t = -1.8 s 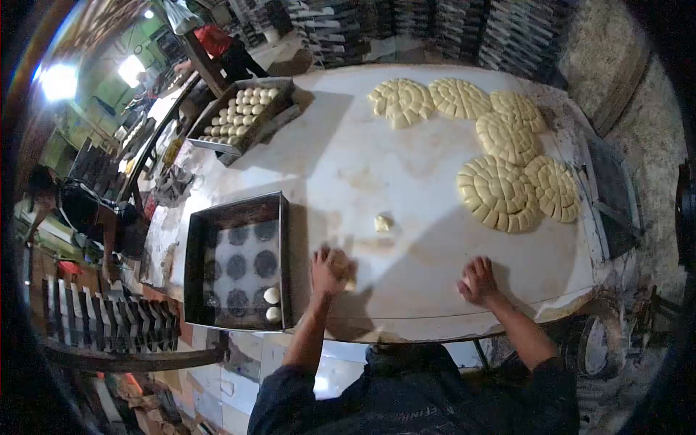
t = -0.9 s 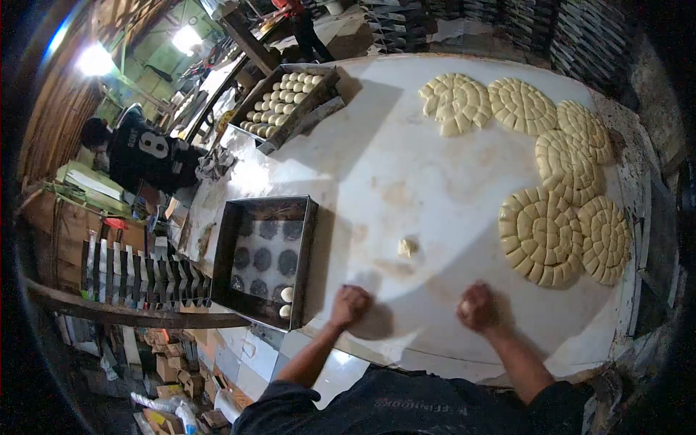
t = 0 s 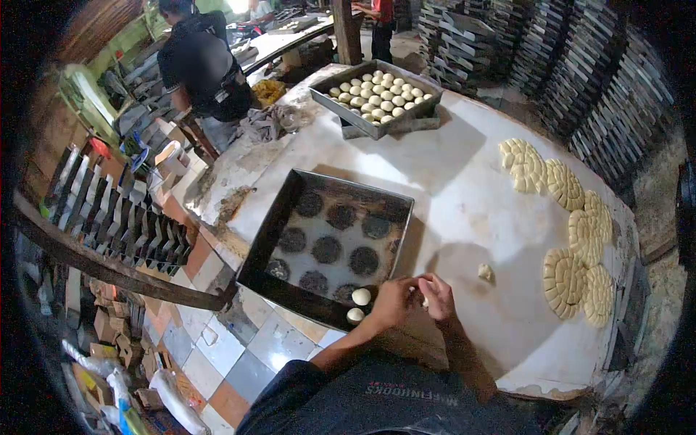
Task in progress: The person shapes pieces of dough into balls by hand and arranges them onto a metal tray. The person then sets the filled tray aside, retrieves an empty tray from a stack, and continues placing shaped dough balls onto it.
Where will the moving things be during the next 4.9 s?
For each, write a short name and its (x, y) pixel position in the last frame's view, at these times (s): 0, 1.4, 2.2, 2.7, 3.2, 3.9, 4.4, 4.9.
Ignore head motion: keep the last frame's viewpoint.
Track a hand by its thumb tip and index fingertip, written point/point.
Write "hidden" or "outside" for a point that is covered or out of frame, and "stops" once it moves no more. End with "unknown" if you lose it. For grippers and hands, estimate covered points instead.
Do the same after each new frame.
pale dough ball: (411, 291) hidden (428, 316) (368, 274) stops
pale dough ball: (426, 299) (494, 318) (514, 328) (377, 252) stops
pale dough ball: hidden hidden hidden hidden hidden (529, 179) (521, 218) (519, 319)
left hand: (421, 293)/(422, 279) (470, 287)/(469, 277) (427, 318)/(428, 303) (377, 278)/(357, 249) (512, 252)/(510, 231) (535, 169)/(535, 176) (526, 208)/(522, 212) (516, 332)/(524, 318)
right hand: (421, 277)/(417, 278) (508, 311)/(511, 306) (514, 315)/(515, 314) (378, 251)/(378, 237) (505, 296)/(509, 293) (530, 324)/(533, 322) (529, 316)/(533, 314) (522, 321)/(514, 312)

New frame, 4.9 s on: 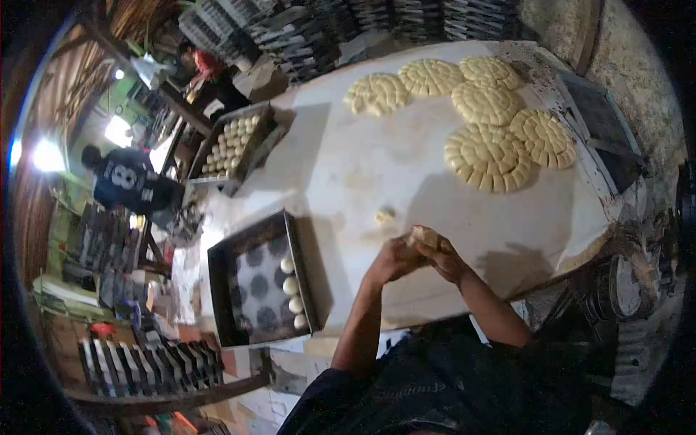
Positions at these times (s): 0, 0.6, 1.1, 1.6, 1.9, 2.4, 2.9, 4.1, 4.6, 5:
pale dough ball: (419, 238) (347, 278) (384, 260) (378, 269) (374, 274) (367, 283) (349, 285) (390, 224) (355, 272) (365, 297)
pale dough ball: hidden (457, 244) (441, 246) (434, 247) (459, 217) (438, 240) (353, 271) (465, 221) (456, 227) (465, 242)
left hand: (420, 252)/(425, 233) (336, 281)/(343, 275) (393, 240)/(386, 236) (398, 238)/(388, 233) (352, 253)/(347, 249) (357, 276)/(355, 261) (336, 278)/(337, 279) (411, 196)/(400, 196) (374, 255)/(365, 245) (372, 278)/(366, 268)
right hand: (420, 238)/(414, 234) (454, 234)/(459, 228) (433, 240)/(440, 231) (430, 240)/(432, 234) (454, 207)/(455, 202) (428, 232)/(429, 238) (339, 263)/(345, 260) (455, 211)/(462, 211) (450, 226)/(451, 216) (458, 235)/(459, 229)

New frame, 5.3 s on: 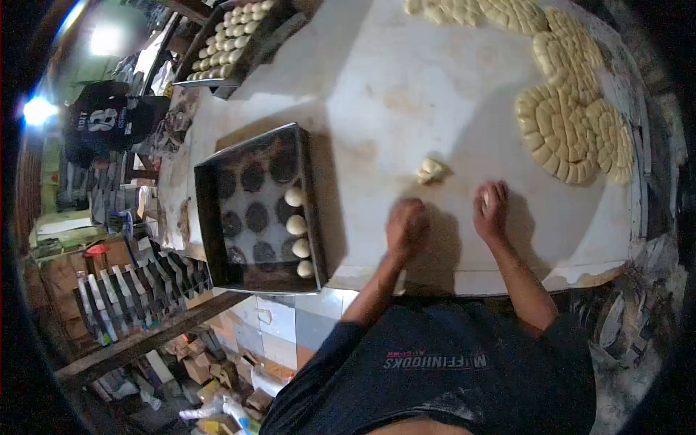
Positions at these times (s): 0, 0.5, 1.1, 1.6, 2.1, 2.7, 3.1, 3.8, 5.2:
pale dough ball: (351, 212) (298, 170) (291, 168) stops
pale dough ball: (485, 202) (320, 166) hidden hidden hidden (290, 146) stops
pale dough ball: hidden hidden hidden (436, 13) (422, 39) (377, 160) (336, 266) (372, 220) (366, 217)
pale dough ball: hidden hidden hidden hidden hidden hidden (433, 292) (535, 222) (521, 190)
left hand: (415, 215)/(421, 205) (301, 171)/(280, 150) (419, 114)/(411, 85) (446, 1)/(436, 3) (429, 30)/(420, 32) (397, 167)/(378, 136) (353, 273)/(329, 253) (394, 203)/(374, 191) (375, 206)/(372, 201)
right hand: (479, 192)/(481, 189) (295, 168)/(296, 149) (450, 166)/(455, 161) (527, 211)/(531, 207) (531, 192)/(536, 190) (503, 228)/(504, 217) (421, 295)/(419, 278) (528, 211)/(539, 201) (515, 186)/(518, 177)

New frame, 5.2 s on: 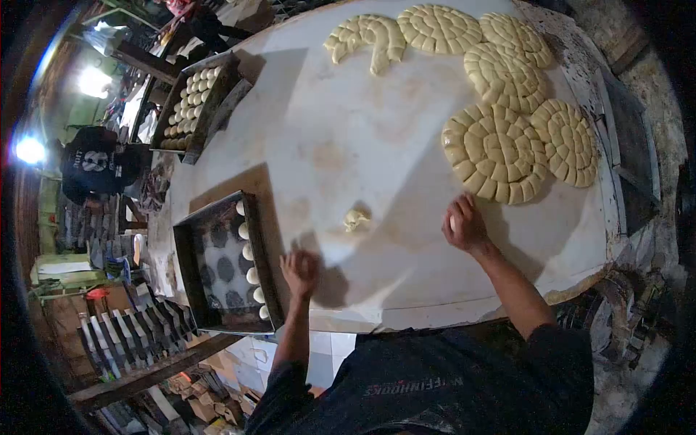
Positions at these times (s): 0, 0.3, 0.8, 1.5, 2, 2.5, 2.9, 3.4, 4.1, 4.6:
pale dough ball: (306, 266) (289, 276) (251, 298) (318, 298) (314, 288) (311, 281) (310, 277) (300, 269) (238, 312) (242, 316)
pale dough ball: (454, 223) (422, 234) (326, 278) (363, 222) (396, 254) (437, 246) (435, 245) (425, 231) (299, 279) (249, 296)
left hand: (313, 256)/(309, 252) (335, 245)/(325, 233) (282, 292)/(270, 265) (338, 287)/(345, 281) (389, 264)/(389, 254) (371, 236)/(342, 212) (314, 270)/(308, 263) (306, 265)/(300, 255) (248, 311)/(232, 300) (247, 312)/(216, 297)
right hand: (447, 220)/(449, 211) (413, 227)/(416, 225) (296, 275)/(300, 272) (347, 221)/(353, 220) (387, 249)/(397, 245) (423, 239)/(433, 238) (428, 240)/(432, 228) (413, 224)/(416, 218) (275, 286)/(274, 276) (287, 273)/(284, 264)

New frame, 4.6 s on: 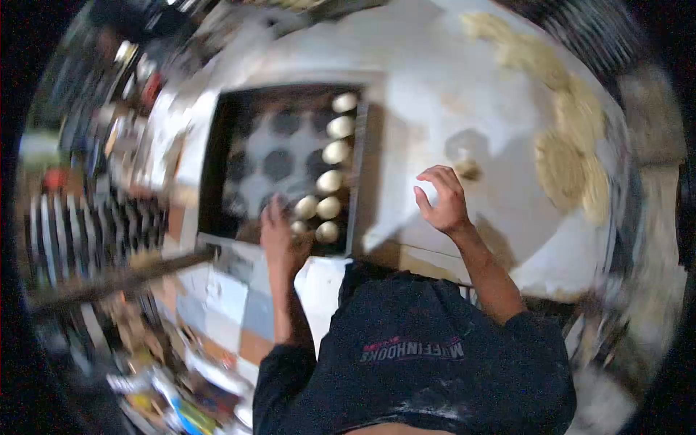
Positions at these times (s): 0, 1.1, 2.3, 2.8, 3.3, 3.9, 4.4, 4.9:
left hand: (308, 226)/(277, 193) (471, 240)/(474, 224) (438, 332)/(446, 324) (406, 324)/(413, 319) (452, 348)/(464, 330) (446, 323)/(489, 346) (568, 122)/(558, 107) (483, 41)/(470, 41)
right hand: (419, 187)/(423, 176) (427, 418)/(429, 426) outside outside outside/(513, 419) (447, 383)/(480, 361) (540, 270)/(534, 243) (531, 234)/(533, 228)

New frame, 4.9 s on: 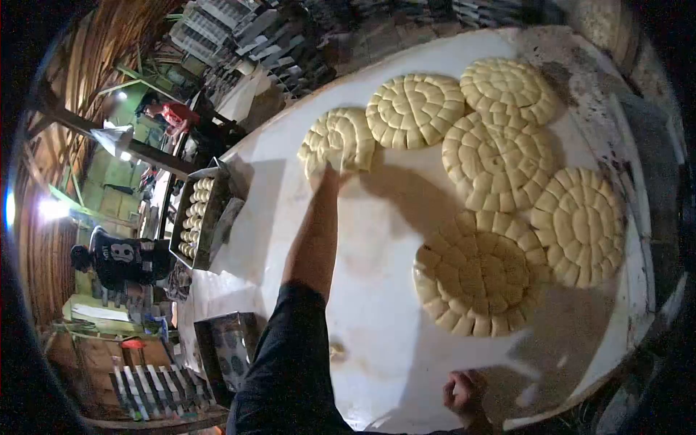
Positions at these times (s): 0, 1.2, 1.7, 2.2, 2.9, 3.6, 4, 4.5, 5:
pale dough ball: (331, 169) (316, 364) (268, 426) (306, 405) (311, 371) (317, 389) (265, 396) (281, 414) (350, 403)
pale dough ball: hidden hidden outside (423, 422) (394, 379) (381, 393) (286, 400) (320, 362) (368, 401)
left hand: (335, 158)/(330, 165) (290, 350)/(311, 342) (281, 431)/(258, 419) (312, 401)/(306, 393) (320, 368)/(312, 365) (323, 379)/(315, 373) (273, 401)/(264, 387) (285, 416)/(291, 414) (359, 400)/(359, 390)
right hand: (445, 385)/(449, 375) (413, 387)/(415, 382) outside (418, 413)/(427, 406) (390, 378)/(393, 372) (375, 384)/(379, 380) (279, 394)/(282, 392) (307, 352)/(316, 349) (354, 397)/(364, 391)

